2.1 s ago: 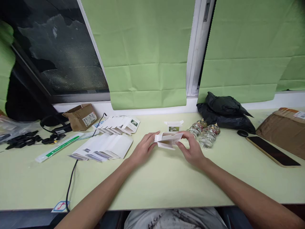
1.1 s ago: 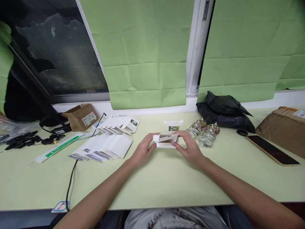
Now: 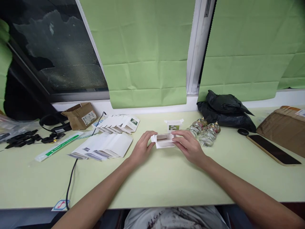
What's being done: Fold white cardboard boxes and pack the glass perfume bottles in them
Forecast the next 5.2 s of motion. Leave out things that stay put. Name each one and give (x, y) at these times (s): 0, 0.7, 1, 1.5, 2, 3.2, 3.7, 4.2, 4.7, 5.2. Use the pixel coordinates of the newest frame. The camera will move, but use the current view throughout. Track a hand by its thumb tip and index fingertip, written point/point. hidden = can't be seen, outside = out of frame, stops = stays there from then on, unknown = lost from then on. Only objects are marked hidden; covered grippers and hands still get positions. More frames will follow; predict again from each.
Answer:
white cardboard box with green picture: (164, 142) (165, 142) (162, 138) (155, 134) (151, 129) stops
white folded cardboard insert: (123, 145) (123, 145) (123, 145) (123, 145) (123, 145) (154, 162) (162, 153) (163, 154) (162, 152) (167, 141)
left hand: (154, 142)/(158, 135) (156, 142)/(159, 137) (158, 141)/(159, 135) (152, 137)/(150, 133) (147, 132)/(145, 127) (163, 149)/(159, 144) (159, 140)/(158, 135) (154, 137)/(156, 133) (154, 137)/(156, 134) (162, 145)/(160, 133)
right hand: (177, 143)/(172, 142) (175, 144)/(170, 144) (176, 143)/(172, 132) (173, 144)/(170, 133) (171, 151)/(167, 145) (169, 151)/(166, 147) (171, 143)/(169, 145) (171, 154)/(169, 147) (172, 167)/(166, 143) (172, 148)/(171, 133)

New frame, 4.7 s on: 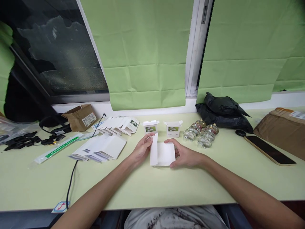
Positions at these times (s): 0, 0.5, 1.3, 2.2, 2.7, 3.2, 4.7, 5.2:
white folded cardboard insert: (162, 153) (166, 142) (163, 139) (163, 143) (162, 144) (164, 147) (169, 142) (177, 134)
left hand: (154, 138)/(155, 135) (162, 147)/(160, 135) (162, 146)/(163, 142) (169, 153)/(164, 141) (164, 147)/(165, 143) (168, 151)/(166, 142) (167, 153)/(166, 148) (166, 144)/(165, 139)
right hand: (171, 168)/(165, 144) (171, 149)/(170, 134) (172, 143)/(172, 144) (168, 148)/(166, 145) (168, 152)/(172, 157) (173, 141)/(177, 148) (172, 142)/(172, 139) (181, 132)/(183, 131)

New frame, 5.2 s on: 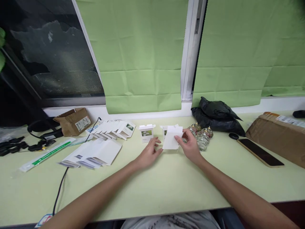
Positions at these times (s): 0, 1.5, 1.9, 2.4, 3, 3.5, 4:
white cardboard box with green picture: (165, 132) (157, 143) (156, 144) (158, 143) (158, 146) (160, 151) (161, 151)
white folded cardboard insert: (173, 137) (173, 146) (173, 146) (181, 137) (178, 142) (172, 148) (170, 149)
left hand: (162, 148)/(162, 142) (156, 147)/(152, 142) (156, 146)/(151, 141) (152, 147)/(151, 139) (152, 147)/(153, 140) (154, 151)/(157, 143) (154, 150)/(158, 143)
right hand: (177, 136)/(179, 134) (176, 141)/(176, 130) (169, 149)/(174, 136) (178, 139)/(185, 132) (178, 143)/(183, 139) (174, 149)/(177, 144) (173, 149)/(174, 143)

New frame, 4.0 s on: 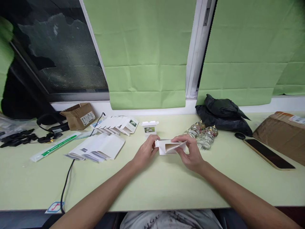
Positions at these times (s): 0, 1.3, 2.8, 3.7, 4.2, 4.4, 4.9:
white folded cardboard insert: (173, 146) (173, 144) (175, 140) (176, 140) (175, 141) (173, 142) (170, 142)
right hand: (176, 147)/(177, 140) (178, 144)/(179, 142) (179, 142)/(177, 134) (178, 143)/(175, 133) (179, 143)/(173, 134) (178, 145)/(169, 137) (175, 147)/(169, 142)

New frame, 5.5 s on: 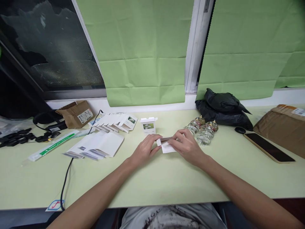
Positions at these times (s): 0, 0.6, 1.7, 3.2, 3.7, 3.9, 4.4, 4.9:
white cardboard box with green picture: (167, 146) (166, 146) (165, 138) (168, 129) stops
left hand: (160, 146)/(162, 138) (159, 146)/(162, 138) (157, 140)/(153, 128) (137, 137)/(138, 129) (135, 136)/(137, 136) (137, 137)/(137, 137) (139, 138)/(138, 142) (140, 138)/(139, 141)
right hand: (173, 142)/(170, 144) (171, 144)/(169, 143) (171, 139)/(171, 133) (172, 135)/(174, 127) (174, 139)/(175, 142) (172, 141)/(174, 146) (171, 143)/(173, 147) (184, 127)/(185, 129)

